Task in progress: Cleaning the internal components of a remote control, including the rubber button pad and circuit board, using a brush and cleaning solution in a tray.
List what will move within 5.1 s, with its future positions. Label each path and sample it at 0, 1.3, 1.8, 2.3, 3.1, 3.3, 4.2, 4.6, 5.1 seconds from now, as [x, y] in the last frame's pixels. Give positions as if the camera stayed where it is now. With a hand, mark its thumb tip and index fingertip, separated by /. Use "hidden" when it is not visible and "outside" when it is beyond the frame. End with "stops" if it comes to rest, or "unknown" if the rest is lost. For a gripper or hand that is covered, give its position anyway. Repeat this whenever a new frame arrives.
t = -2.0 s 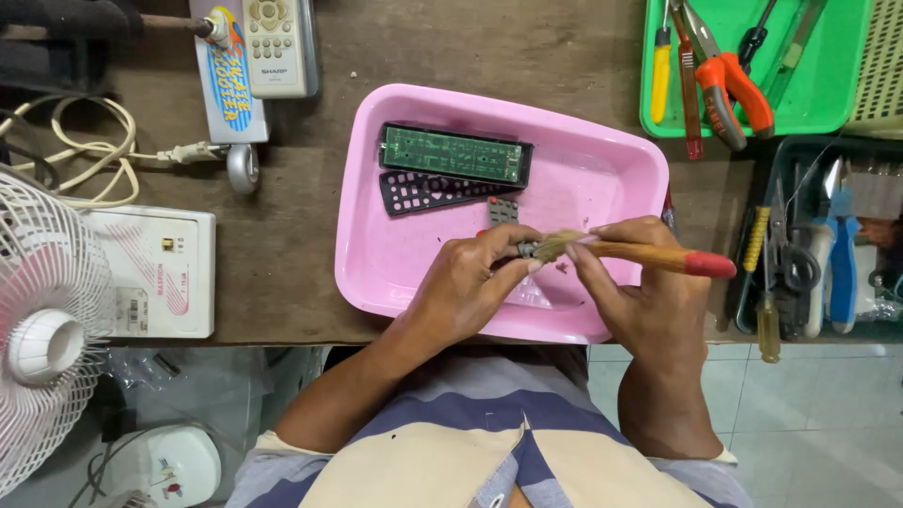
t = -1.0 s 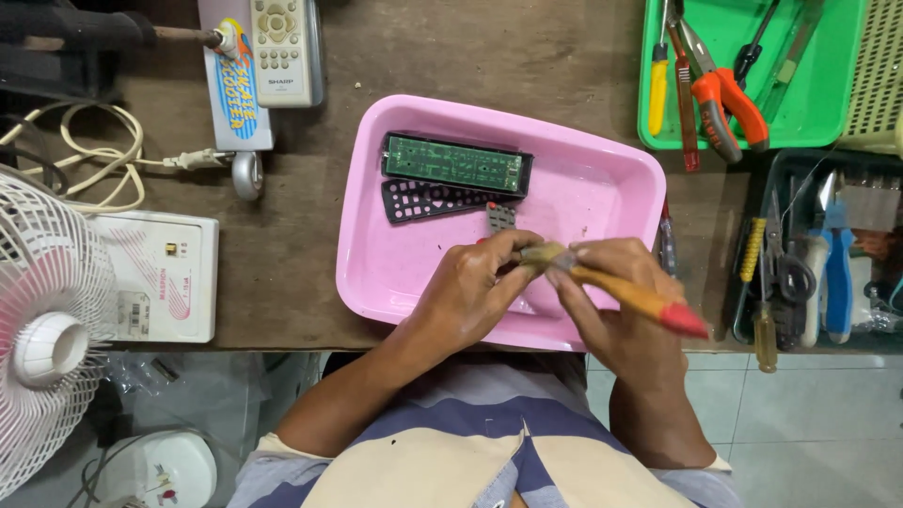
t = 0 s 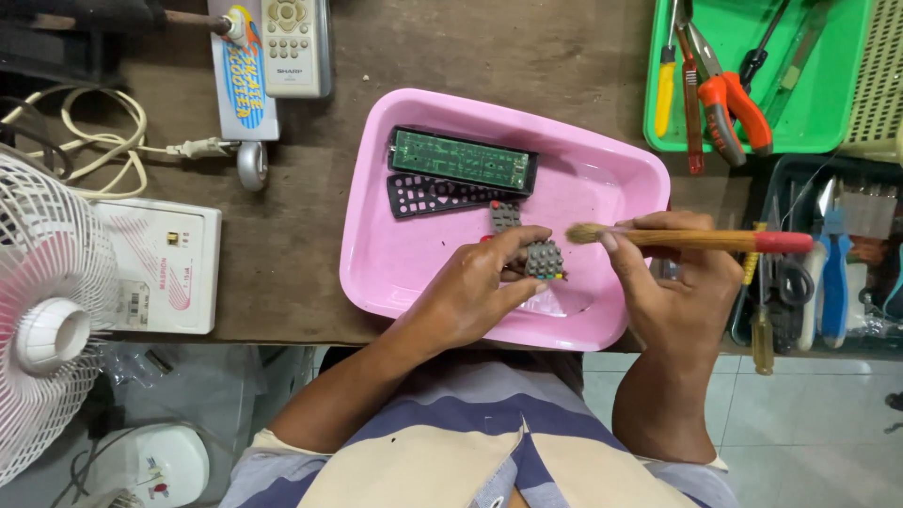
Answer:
wooden paintbrush with red tip: [687, 238] [674, 284] [673, 217] [714, 269] [645, 234] [703, 236] [742, 291] [755, 281] [701, 263]
gray rubber button pad: [528, 244] [526, 239] [531, 239] [531, 241] [516, 235] [522, 241] [535, 261] [545, 260] [537, 248]
left hand: [537, 285]/[547, 228] [540, 268]/[550, 247] [537, 254]/[550, 232] [531, 255]/[549, 235] [526, 254]/[535, 229] [519, 255]/[536, 230] [548, 275]/[545, 262] [552, 278]/[560, 259] [542, 269]/[550, 244]
right hand: [607, 231]/[643, 225] [580, 276]/[613, 265] [606, 217]/[636, 208] [613, 249]/[648, 239] [563, 242]/[589, 222] [594, 228]/[624, 219] [637, 261]/[671, 251] [646, 259]/[677, 251] [613, 249]/[642, 232]

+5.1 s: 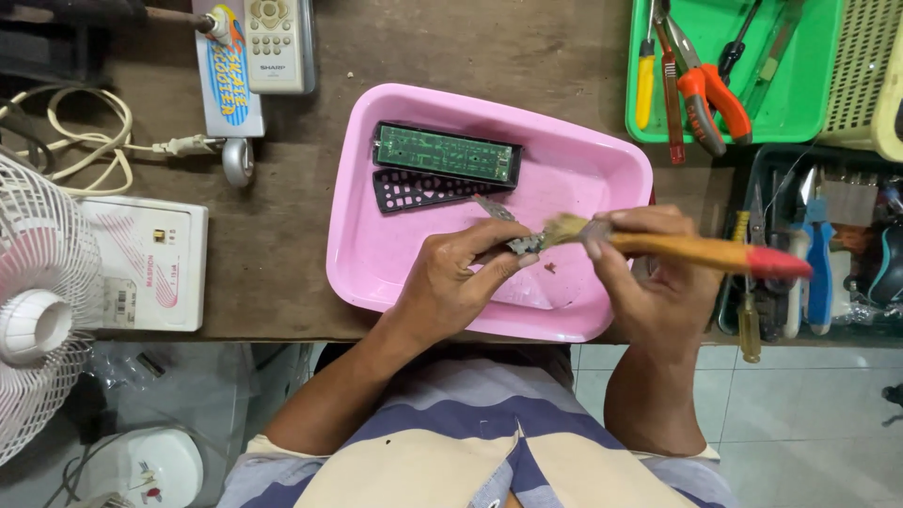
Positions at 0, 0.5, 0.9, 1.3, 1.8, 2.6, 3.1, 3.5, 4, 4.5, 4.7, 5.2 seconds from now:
wooden paintbrush with red tip: [677, 248] [708, 276] [659, 274] [676, 251] [651, 293] [599, 333] [645, 253] [620, 233] [630, 219] [641, 185] [647, 183] [663, 190]
gray rubber button pad: [518, 238] [516, 237] [516, 242] [510, 238] [506, 226] [508, 258] [520, 250] [544, 273] [556, 222] [552, 218] [532, 225] [522, 222]
left hand: [523, 259]/[531, 234] [520, 254]/[532, 230] [516, 257]/[529, 233] [511, 261]/[521, 219] [510, 272]/[521, 209] [503, 292]/[529, 243] [497, 292]/[506, 200] [503, 305]/[543, 220] [481, 253]/[511, 221] [533, 248]/[546, 233] [513, 232]/[530, 226] [505, 218]/[525, 229]
right hand: [592, 237]/[619, 220] [600, 263]/[634, 239] [578, 252]/[604, 231] [590, 248]/[613, 231] [563, 275]/[572, 257] [542, 314]/[533, 306] [602, 247]/[589, 253] [579, 238]/[572, 202] [579, 219]/[596, 179] [587, 196]/[599, 157] [607, 181]/[606, 154] [642, 174]/[616, 194]

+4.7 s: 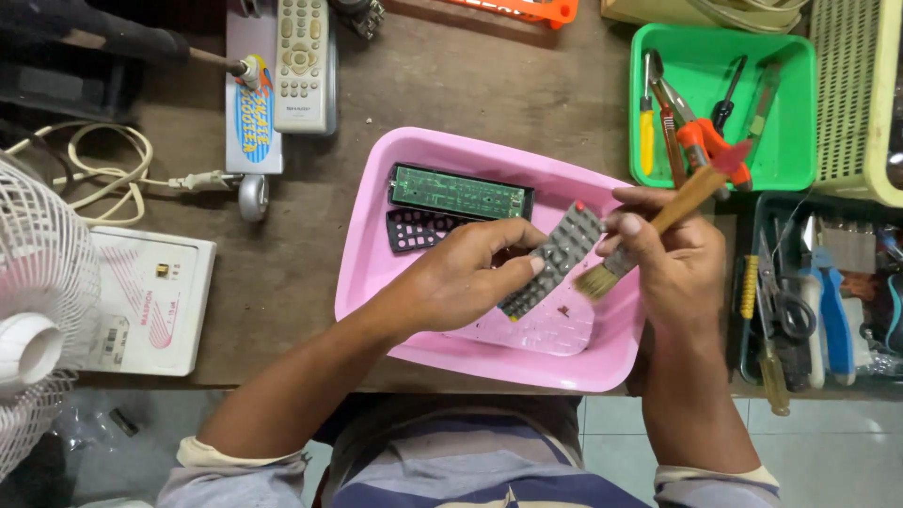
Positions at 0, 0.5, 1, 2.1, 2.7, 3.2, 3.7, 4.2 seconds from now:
wooden paintbrush with red tip: [663, 222] [681, 227] [668, 202] outside [821, 125] [803, 124] [821, 70] outside
gray rubber button pad: [553, 260] [541, 259] [530, 249] [580, 161] [571, 143] [568, 141] [572, 143] [593, 150]
left hand: [534, 267]/[550, 262] [524, 254]/[544, 267] [514, 247]/[535, 248] [563, 151]/[566, 161] [566, 129]/[588, 146] [564, 149]/[588, 143] [562, 150]/[596, 140] [578, 168]/[606, 138]
right hand: [623, 220]/[620, 195] [660, 211]/[632, 233] [650, 195]/[618, 184] [862, 72]/[791, 75] [760, 149]/[785, 71] [739, 135]/[785, 119] [717, 63]/[747, 65] [746, 95]/[769, 85]

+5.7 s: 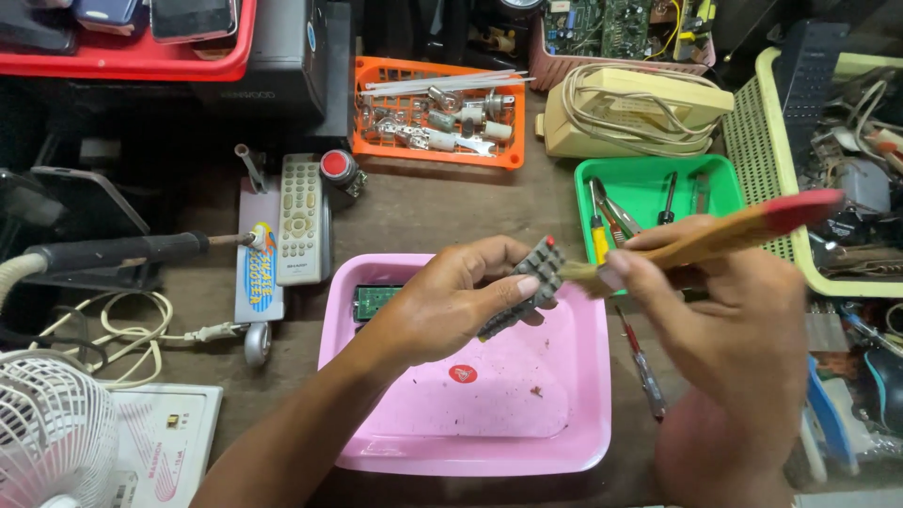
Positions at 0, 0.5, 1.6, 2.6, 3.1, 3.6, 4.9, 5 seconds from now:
wooden paintbrush with red tip: [701, 244] [682, 229] [689, 210] [586, 278] [581, 294] [646, 233] [595, 266] [584, 273]
gray rubber button pad: [525, 285] [525, 289] [517, 283] [507, 250] [497, 238] stops
left hand: [534, 280]/[548, 279] [532, 281]/[558, 250] [495, 213]/[548, 238] [495, 226]/[531, 220] [485, 219]/[516, 205] [492, 223]/[520, 215] [487, 224]/[514, 216] [485, 220]/[510, 212]
right hand: [620, 258]/[632, 249] [599, 240]/[614, 222] [606, 209]/[619, 201] [521, 286]/[527, 268] [538, 320]/[523, 306] [567, 231]/[576, 234] [531, 280]/[535, 278] [526, 296]/[528, 282]

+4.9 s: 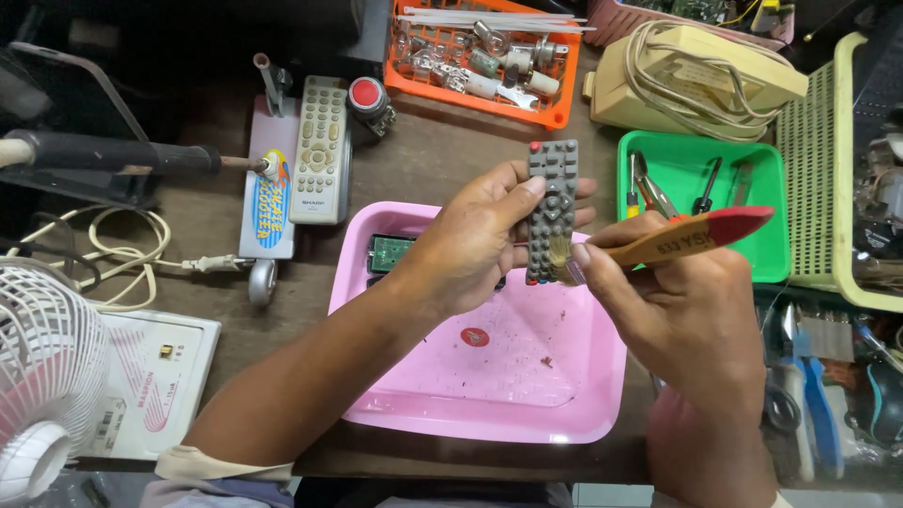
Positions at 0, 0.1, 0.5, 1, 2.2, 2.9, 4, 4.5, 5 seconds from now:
wooden paintbrush with red tip: [660, 244] [645, 250] [734, 267] [662, 259] [683, 242] [726, 230] [720, 188] [655, 222] [680, 238]
gray rubber button pad: [550, 210] [548, 206] [554, 217] [556, 223] [560, 228] [560, 239] [577, 257] [599, 258] [612, 285]
left hand: [539, 183]/[567, 178] [538, 178]/[563, 174] [558, 195]/[572, 183] [553, 204]/[569, 187] [558, 214]/[568, 183] [559, 215]/[575, 190] [581, 242]/[600, 217] [566, 229]/[557, 253] [581, 223]/[537, 260]
right hand: [585, 250]/[586, 249] [577, 266]/[577, 252] [635, 260]/[655, 235] [605, 265]/[605, 242] [619, 262]/[622, 237] [643, 229]/[661, 209] [683, 193]/[656, 182] [635, 249]/[668, 258] [650, 270]/[650, 264]

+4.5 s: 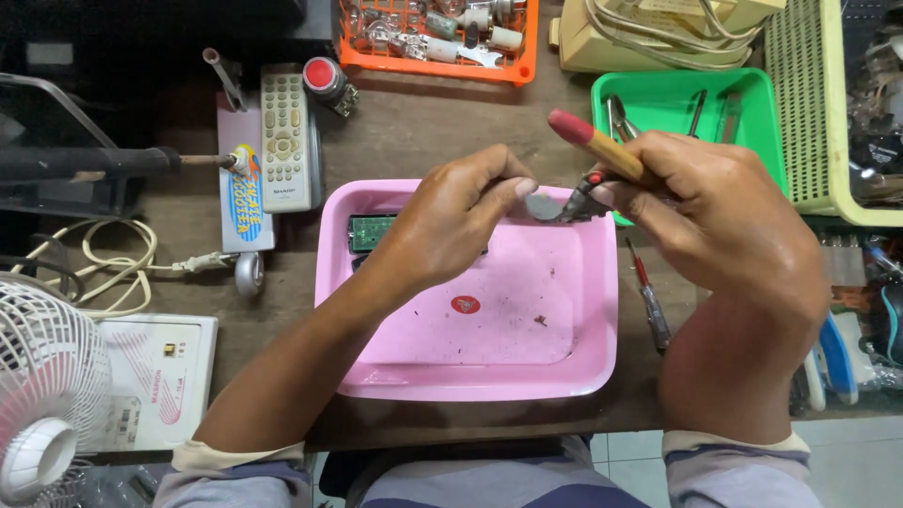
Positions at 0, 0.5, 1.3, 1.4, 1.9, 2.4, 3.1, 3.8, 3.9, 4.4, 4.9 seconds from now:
wooden paintbrush with red tip: [621, 161] [643, 173] [720, 114] [733, 109] [715, 151] [728, 135] [683, 102] [716, 172] [669, 174] [684, 207] [689, 145]
gray rubber button pad: [567, 206] [580, 231] [568, 212] [565, 220] [547, 206] [540, 197] [535, 209] [548, 203] [556, 198] [547, 222] [550, 203]
left hand: [529, 181]/[524, 207] [540, 171]/[502, 216] [566, 247]/[556, 236] [566, 248]/[556, 244] [555, 223]/[563, 230] [551, 226]/[533, 227] [554, 226]/[542, 234] [552, 228]/[553, 220] [554, 224]/[559, 209] [549, 244]/[562, 242] [540, 225]/[562, 217]
right hand: [604, 192]/[639, 197] [616, 211]/[617, 204] [670, 127]/[668, 125] [679, 118]/[685, 136] [616, 190]/[622, 165] [684, 141]/[725, 109] [580, 153]/[622, 123] [607, 197]/[628, 167] [618, 207]/[633, 184] [593, 269]/[600, 241] [589, 161]/[619, 165]

